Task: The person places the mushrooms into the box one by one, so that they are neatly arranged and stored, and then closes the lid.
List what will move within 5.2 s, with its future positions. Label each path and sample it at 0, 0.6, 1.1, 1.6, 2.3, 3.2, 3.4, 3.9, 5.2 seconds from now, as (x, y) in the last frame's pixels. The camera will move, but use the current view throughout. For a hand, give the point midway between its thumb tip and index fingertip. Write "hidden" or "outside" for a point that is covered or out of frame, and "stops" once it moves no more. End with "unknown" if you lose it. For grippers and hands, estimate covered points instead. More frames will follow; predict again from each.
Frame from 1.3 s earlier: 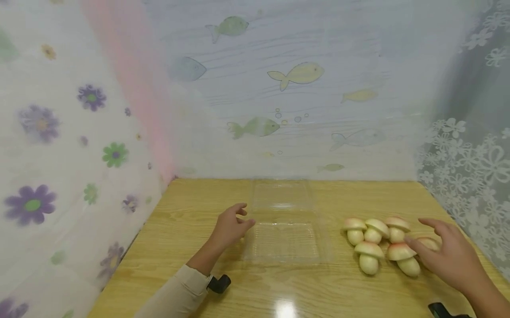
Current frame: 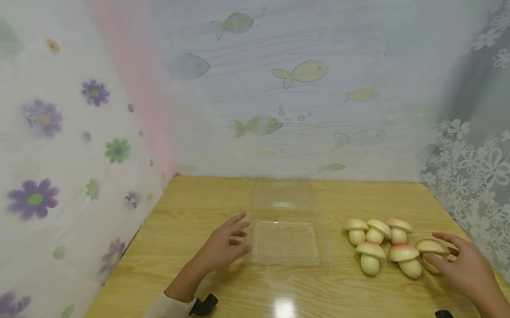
cream toy mushroom with pink cap: (433, 254) (435, 254) (435, 254) (435, 252) (425, 230) (372, 209) (362, 208) (340, 206) (291, 208)
right hand: (426, 240) (432, 242) (434, 239) (435, 239) (425, 218) (371, 202) (362, 201) (339, 199) (290, 203)

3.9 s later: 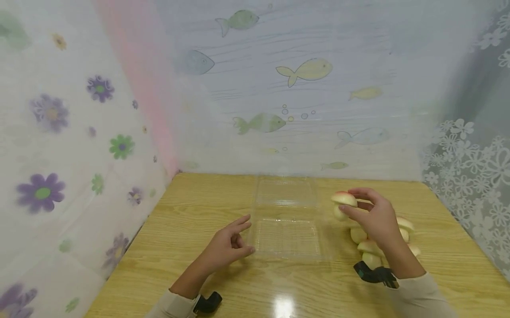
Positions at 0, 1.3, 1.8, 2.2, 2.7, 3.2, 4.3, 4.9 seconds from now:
cream toy mushroom with pink cap: (343, 204) (294, 206) (278, 213) (269, 221) stops
left hand: (252, 234) (252, 235) (251, 236) (252, 234) (255, 229) (258, 227) stops
right hand: (342, 198) (293, 200) (278, 209) (269, 215) stops

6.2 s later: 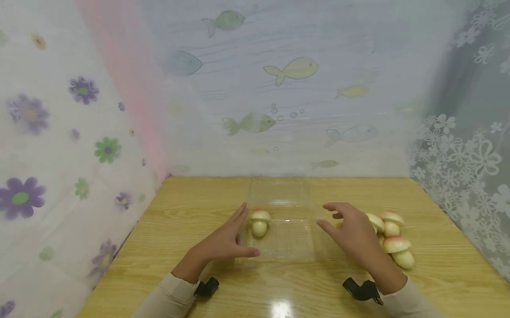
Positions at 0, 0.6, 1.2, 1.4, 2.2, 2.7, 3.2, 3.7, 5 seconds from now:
cream toy mushroom with pink cap: (399, 251) (399, 251) (399, 251) (399, 251) (399, 250) (399, 250) (400, 251) (397, 245) (372, 219)
right hand: (317, 214) (355, 213) (386, 221) (391, 226) (394, 237) (394, 237) (396, 236) (397, 232) (374, 209)

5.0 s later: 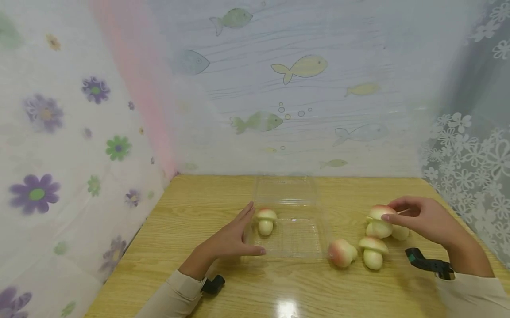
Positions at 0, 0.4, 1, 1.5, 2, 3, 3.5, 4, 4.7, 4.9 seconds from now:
cream toy mushroom with pink cap: (382, 220) (370, 211) (341, 204) (316, 206) (300, 213) (289, 223) stops
right hand: (384, 210) (372, 202) (342, 197) (316, 201) (297, 208) (288, 216) (287, 216) (287, 214) stops

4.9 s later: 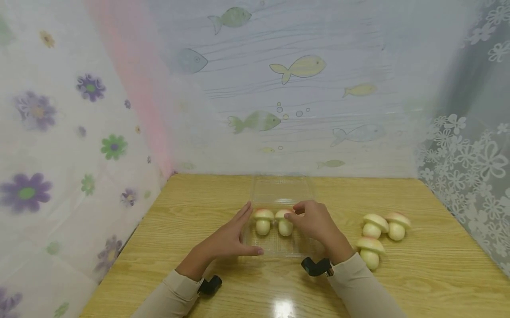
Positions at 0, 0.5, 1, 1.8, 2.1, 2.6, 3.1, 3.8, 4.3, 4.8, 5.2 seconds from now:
cream toy mushroom with pink cap: (336, 251) (336, 251) (336, 251) (336, 251) (336, 251) (336, 251) (340, 254) (343, 249) (345, 243) (342, 233) (332, 218)
right hand: (287, 212) (288, 211) (299, 208) (330, 234) (330, 240) (334, 245) (335, 252) (339, 249) (342, 244) (337, 231) (329, 216)

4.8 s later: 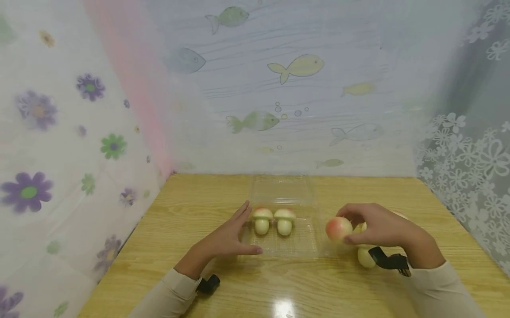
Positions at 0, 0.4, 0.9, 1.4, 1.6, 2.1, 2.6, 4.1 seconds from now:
cream toy mushroom with pink cap: (339, 231) (331, 215) (319, 211) (312, 211) (312, 212) (314, 216) (312, 218) (312, 221)
right hand: (336, 230) (328, 214) (317, 210) (311, 209) (310, 209) (311, 210) (310, 213) (309, 215)

